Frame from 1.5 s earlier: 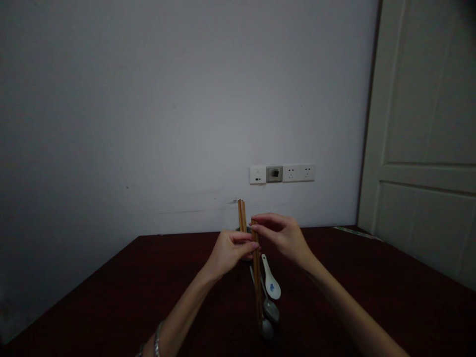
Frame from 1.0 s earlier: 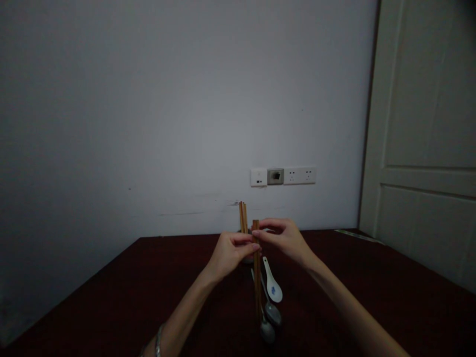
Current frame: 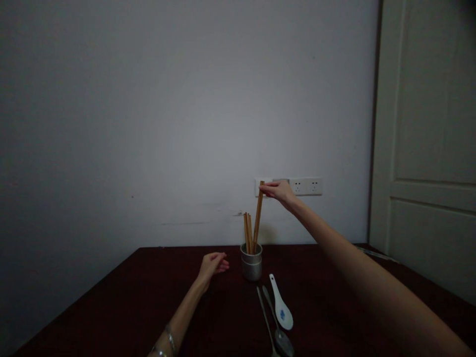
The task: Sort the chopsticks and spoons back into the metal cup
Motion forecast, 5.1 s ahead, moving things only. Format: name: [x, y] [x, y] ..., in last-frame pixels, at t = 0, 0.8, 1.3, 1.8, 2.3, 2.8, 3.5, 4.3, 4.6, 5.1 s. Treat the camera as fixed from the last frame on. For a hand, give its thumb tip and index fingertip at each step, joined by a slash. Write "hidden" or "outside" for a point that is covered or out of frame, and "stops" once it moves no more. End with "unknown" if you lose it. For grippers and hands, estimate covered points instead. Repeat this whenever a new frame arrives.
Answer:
bunch of wooden chopsticks: [258, 216] [254, 235] stops
long thin metal spoon: [267, 323] [267, 323] [267, 323] [267, 323] [267, 323] [267, 323] [267, 323] [272, 336] [271, 337] [268, 331]
left hand: [227, 251]/[227, 258] [221, 259]/[221, 266] [219, 261]/[221, 265] [219, 262]/[221, 265] [219, 263]/[221, 265] [220, 264]/[222, 266] [241, 286]/[237, 296] [268, 311]/[267, 308] [265, 308]/[264, 308] [263, 310]/[263, 310]
right hand: [259, 188]/[260, 189] [252, 214]/[254, 216] [250, 217]/[252, 219] [250, 220]/[251, 219] [254, 226]/[255, 224] [290, 267]/[287, 261] [289, 270]/[285, 269] stops

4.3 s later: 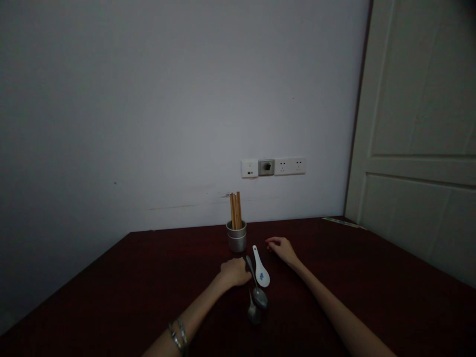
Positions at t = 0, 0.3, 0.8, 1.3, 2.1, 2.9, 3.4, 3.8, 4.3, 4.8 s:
long thin metal spoon: [251, 295] [250, 295] [249, 291] [248, 280] [252, 257] [243, 225] [228, 219] [233, 238] [232, 237] [226, 207]
left hand: [249, 275]/[248, 274] [246, 273]/[246, 274] [245, 276]/[246, 275] [245, 261]/[246, 265] [251, 243]/[248, 244] [246, 228]/[247, 229] [226, 216]/[228, 216] [233, 222]/[235, 222] [232, 223]/[233, 224] [225, 195]/[225, 197]
right hand: [271, 244]/[266, 243] [271, 245]/[265, 244] [270, 244]/[265, 243] [268, 239]/[265, 238] [250, 223]/[250, 222] [265, 209]/[265, 209] [252, 230]/[251, 232] [231, 266]/[232, 268] [230, 263]/[232, 268] [279, 228]/[278, 233]

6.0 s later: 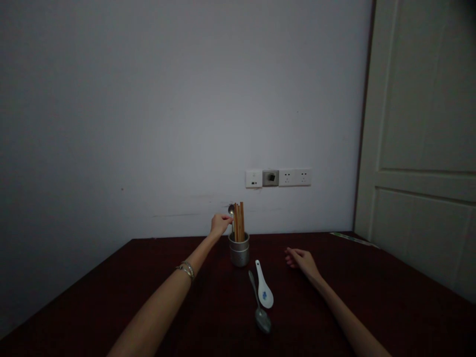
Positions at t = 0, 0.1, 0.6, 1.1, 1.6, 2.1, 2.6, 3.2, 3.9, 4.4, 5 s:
left hand: [232, 218]/[233, 222] [232, 219]/[233, 223] [232, 225]/[232, 227] [234, 228]/[234, 231] [234, 230]/[234, 230] [233, 228]/[233, 230] [228, 229]/[228, 229] [248, 276]/[248, 280] [256, 289]/[251, 298] stops

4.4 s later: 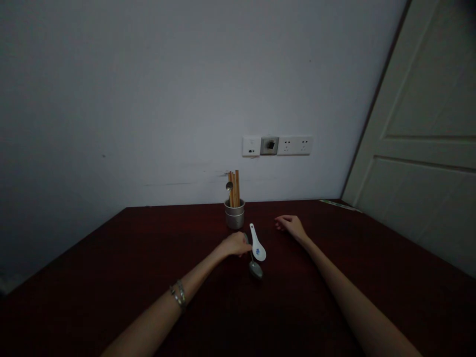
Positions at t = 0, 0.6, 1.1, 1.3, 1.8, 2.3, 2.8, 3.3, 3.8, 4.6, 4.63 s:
large metal spoon: [252, 257] [249, 258] [241, 247] [240, 237] [245, 239] [243, 214] [230, 203] [231, 210] [242, 216] [242, 193] [241, 190]
left hand: [249, 249]/[244, 255] [251, 249]/[245, 255] [244, 238]/[237, 242] [243, 227]/[233, 233] [248, 226]/[239, 234] [246, 216]/[246, 212] [232, 203]/[237, 211] [234, 202]/[235, 205] [244, 212]/[245, 217] [228, 222]/[228, 233] [227, 223]/[226, 234]
right hand: [277, 219]/[275, 221] [276, 219]/[275, 222] [276, 219]/[275, 222] [272, 213]/[270, 215] [245, 209]/[241, 206] [256, 199]/[255, 196] [251, 205]/[251, 205] [232, 234]/[229, 234] [253, 197]/[252, 195] [252, 171]/[253, 174] [251, 168]/[251, 171]

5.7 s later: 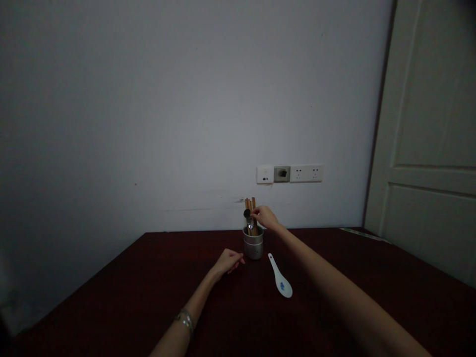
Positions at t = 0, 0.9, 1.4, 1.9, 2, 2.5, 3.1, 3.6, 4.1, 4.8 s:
white ceramic spoon with blue pattern: [280, 279] [280, 279] [280, 279] [280, 279] [280, 279] [279, 276] [281, 255] [268, 244] [264, 240] [268, 238]
left hand: [244, 252]/[244, 264] [244, 253]/[244, 265] [246, 254]/[245, 265] [265, 264]/[265, 272] [272, 266]/[271, 274] [278, 258]/[275, 268] [284, 235]/[277, 247] [270, 226]/[265, 236] [263, 221]/[259, 233] [271, 250]/[270, 258]
right hand: [252, 215]/[251, 217] [262, 211]/[260, 211] [296, 245]/[294, 247] [298, 247]/[297, 255] [298, 246]/[297, 256] [298, 247]/[296, 254] [297, 248]/[295, 255] [292, 250]/[290, 254] [270, 258]/[269, 264] [270, 217]/[270, 220]

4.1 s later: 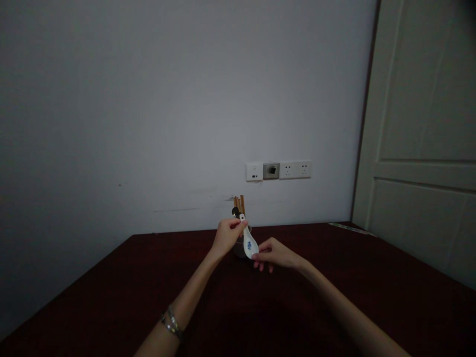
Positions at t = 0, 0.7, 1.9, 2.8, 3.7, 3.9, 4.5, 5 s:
white ceramic spoon with blue pattern: [248, 240] [254, 237] [245, 228] stops
left hand: [247, 221]/[244, 233] [255, 250]/[254, 258] [237, 261]/[237, 270] [237, 261]/[237, 270] [235, 255]/[235, 263] [223, 247]/[224, 251] [222, 255]/[220, 249] [222, 255]/[220, 249]
right hand: [254, 258]/[254, 264] [253, 217]/[254, 219] [241, 218]/[243, 219] [243, 226]/[244, 226] [266, 253]/[267, 241] [268, 255]/[268, 247] [271, 257]/[269, 250] [272, 257]/[270, 250]

